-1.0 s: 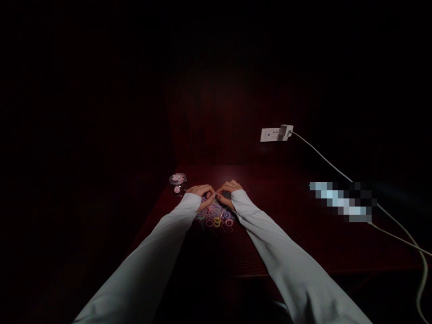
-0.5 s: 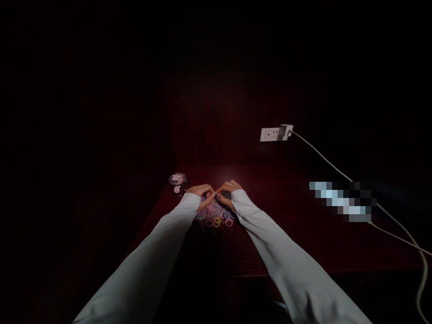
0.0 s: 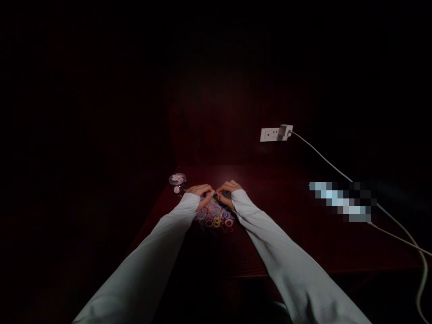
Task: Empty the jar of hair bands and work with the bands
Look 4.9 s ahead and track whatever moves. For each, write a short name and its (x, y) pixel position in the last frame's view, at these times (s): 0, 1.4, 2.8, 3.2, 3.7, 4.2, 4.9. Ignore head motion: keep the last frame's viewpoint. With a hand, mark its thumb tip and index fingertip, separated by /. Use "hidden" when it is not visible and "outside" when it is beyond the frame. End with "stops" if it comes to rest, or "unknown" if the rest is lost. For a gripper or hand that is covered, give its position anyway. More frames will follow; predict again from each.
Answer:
thin pink hair band: (215, 193) (215, 193) (215, 189) (216, 189) (250, 177) (240, 187) hidden
left hand: (212, 191)/(212, 196) (212, 193)/(211, 197) (212, 189)/(210, 194) (212, 190)/(210, 194) (207, 189)/(206, 193) (204, 186)/(204, 191) (203, 184)/(202, 190)
right hand: (215, 193)/(215, 194) (215, 194)/(214, 195) (217, 189)/(217, 193) (217, 190)/(217, 193) (254, 176)/(253, 180) (242, 183)/(242, 187) (215, 199)/(216, 196)

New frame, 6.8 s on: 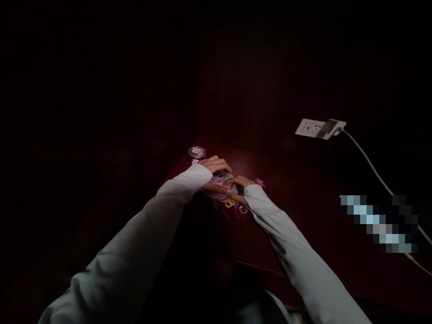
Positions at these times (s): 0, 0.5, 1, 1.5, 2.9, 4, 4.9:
left hand: (228, 188)/(231, 176) (224, 194)/(228, 182) (225, 183)/(225, 181) (225, 180)/(226, 178) (228, 184)/(228, 180) (223, 172)/(220, 172) (225, 181)/(225, 179)
right hand: (227, 192)/(223, 184) (231, 183)/(229, 182) (231, 179)/(229, 179) (232, 178)/(230, 178) (232, 185)/(231, 184) (236, 176)/(232, 177) (235, 181)/(231, 180)

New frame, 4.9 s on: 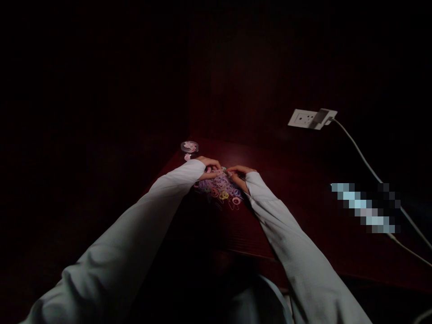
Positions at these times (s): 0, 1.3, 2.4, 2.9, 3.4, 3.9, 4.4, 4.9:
left hand: (219, 174)/(219, 172) (217, 166)/(220, 166) (225, 172)/(223, 175) (223, 170)/(221, 173) (222, 169)/(219, 173) (222, 169)/(219, 172) (216, 170)/(210, 173) (223, 171)/(221, 173)
right hand: (228, 173)/(224, 172) (227, 183)/(225, 179) (224, 176)/(225, 173) (222, 178)/(224, 178) (222, 177)/(223, 178) (226, 174)/(225, 178) (227, 174)/(226, 178) (223, 174)/(224, 179)

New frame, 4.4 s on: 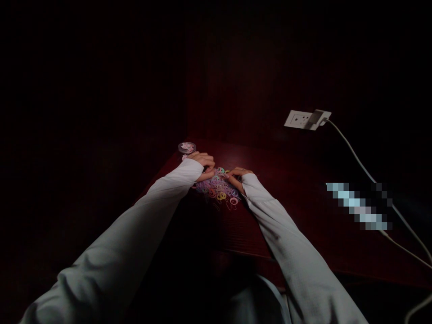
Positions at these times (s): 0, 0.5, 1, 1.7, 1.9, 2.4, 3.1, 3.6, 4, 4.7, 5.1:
thin pink hair band: (221, 174) (224, 173) (223, 173) (226, 169) (228, 167) (225, 171) stops
left hand: (214, 170)/(207, 173) (221, 172)/(218, 174) (215, 170)/(211, 173) (221, 169)/(219, 172) (221, 168)/(219, 171) (221, 168)/(218, 172) (221, 168)/(221, 168) (221, 170)/(221, 171) stops
right hand: (224, 175)/(223, 179) (221, 175)/(222, 180) (226, 172)/(226, 177) (228, 169)/(225, 173) (231, 167)/(226, 168) (225, 173)/(224, 176) (224, 173)/(223, 176) (224, 173)/(222, 177) (224, 173)/(222, 177) (226, 171)/(225, 177) (227, 171)/(227, 177)

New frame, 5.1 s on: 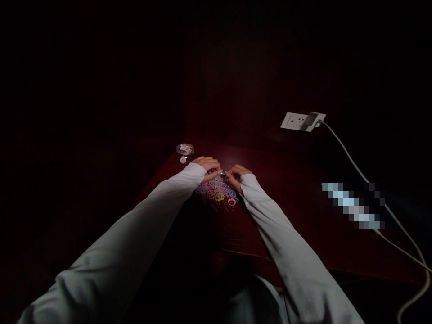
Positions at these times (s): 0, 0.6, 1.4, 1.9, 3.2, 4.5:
thin pink hair band: (223, 172) (227, 171) (246, 167) (251, 171) hidden hidden
left hand: (220, 171)/(217, 174) (217, 169)/(213, 173) (216, 170)/(212, 173) (215, 169)/(211, 172) (214, 168)/(210, 172) (211, 194)/(217, 173)
right hand: (225, 173)/(225, 178) (234, 171)/(234, 175) (248, 166)/(248, 170) (255, 169)/(255, 172) (257, 169)/(256, 172) (220, 180)/(217, 173)

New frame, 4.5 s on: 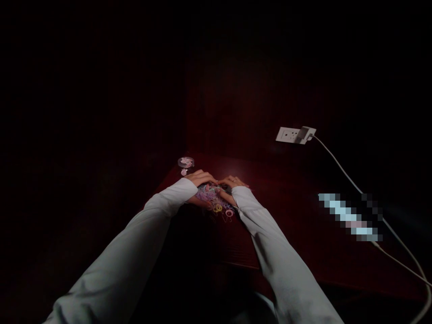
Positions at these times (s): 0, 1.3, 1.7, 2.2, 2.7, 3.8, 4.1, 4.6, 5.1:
left hand: (210, 206)/(215, 186) (213, 186)/(214, 183) stops
right hand: (218, 192)/(215, 186) (223, 189)/(220, 187) (222, 188)/(220, 187) (223, 186)/(226, 189) (219, 207)/(222, 203) (219, 193)/(220, 192) (219, 191)/(221, 192) (219, 190)/(220, 191) (222, 187)/(222, 189)

